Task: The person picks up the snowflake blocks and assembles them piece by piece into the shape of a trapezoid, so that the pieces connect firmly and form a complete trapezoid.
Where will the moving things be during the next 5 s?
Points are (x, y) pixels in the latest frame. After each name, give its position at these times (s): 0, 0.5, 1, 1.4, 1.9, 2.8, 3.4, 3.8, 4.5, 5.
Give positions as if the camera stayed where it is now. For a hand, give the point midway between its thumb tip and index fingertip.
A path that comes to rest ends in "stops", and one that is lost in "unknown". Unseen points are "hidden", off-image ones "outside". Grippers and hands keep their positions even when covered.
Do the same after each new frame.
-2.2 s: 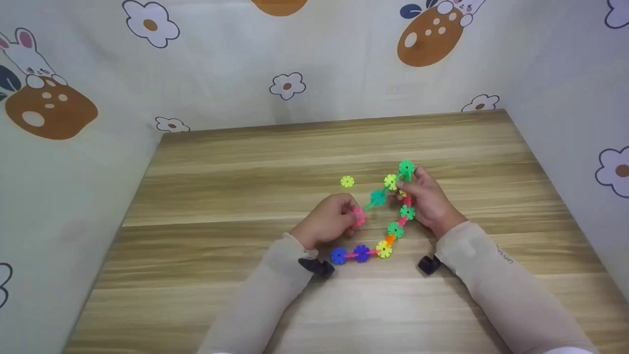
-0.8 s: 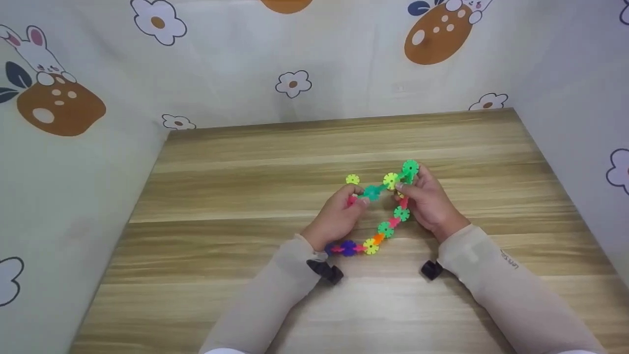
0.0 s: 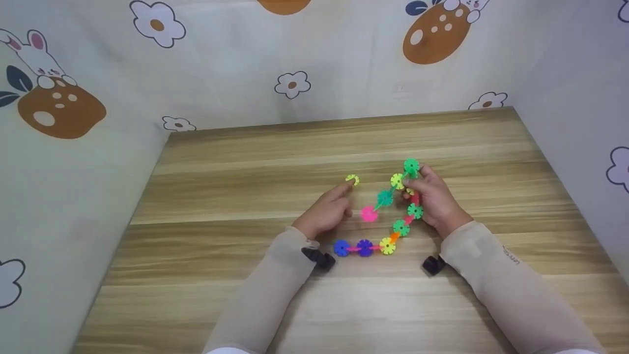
multicolored snowflake block chain: (401, 227) (401, 228) (401, 228) (401, 228) (398, 227) (396, 226) (396, 225) (396, 225) (391, 219) (386, 220)
yellow snowflake block: (353, 180) (359, 199) (354, 214) (353, 222) (355, 216) (356, 212) (358, 210) (360, 210) hidden hidden
left hand: (349, 194) (351, 198) (349, 211) (349, 225) (347, 221) (352, 220) (362, 210) (367, 210) (362, 193) (360, 189)

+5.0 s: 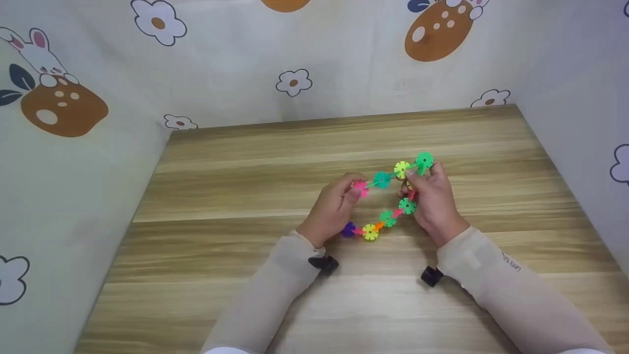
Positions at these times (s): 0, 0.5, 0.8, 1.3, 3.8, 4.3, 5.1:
multicolored snowflake block chain: (387, 218) (387, 219) (387, 220) (398, 205) (378, 210) (380, 213) (371, 211)
yellow snowflake block: hidden (347, 194) (347, 193) (360, 177) (345, 183) (342, 187) (336, 183)
left hand: (362, 187) (363, 192) (361, 194) (339, 183) (335, 181) (349, 189) (339, 181)
right hand: (407, 169) (406, 169) (404, 170) (423, 161) (403, 177) (402, 178) (398, 183)

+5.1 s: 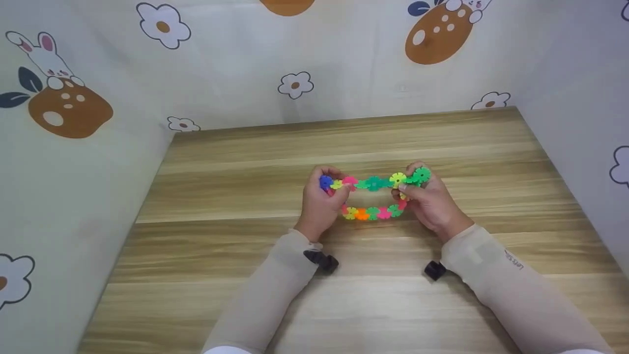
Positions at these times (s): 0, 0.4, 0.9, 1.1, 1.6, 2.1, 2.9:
multicolored snowflake block chain: (372, 212) (369, 215) (373, 216) (372, 216) (368, 206) (375, 185) (370, 176)
yellow snowflake block: (337, 184) (334, 182) (337, 183) (335, 183) (333, 180) (337, 179) (341, 202)
left hand: (340, 182) (334, 181) (340, 182) (337, 182) (336, 179) (338, 176) (340, 199)
right hand: (399, 185) (396, 190) (398, 187) (397, 188) (398, 178) (412, 166) (403, 201)

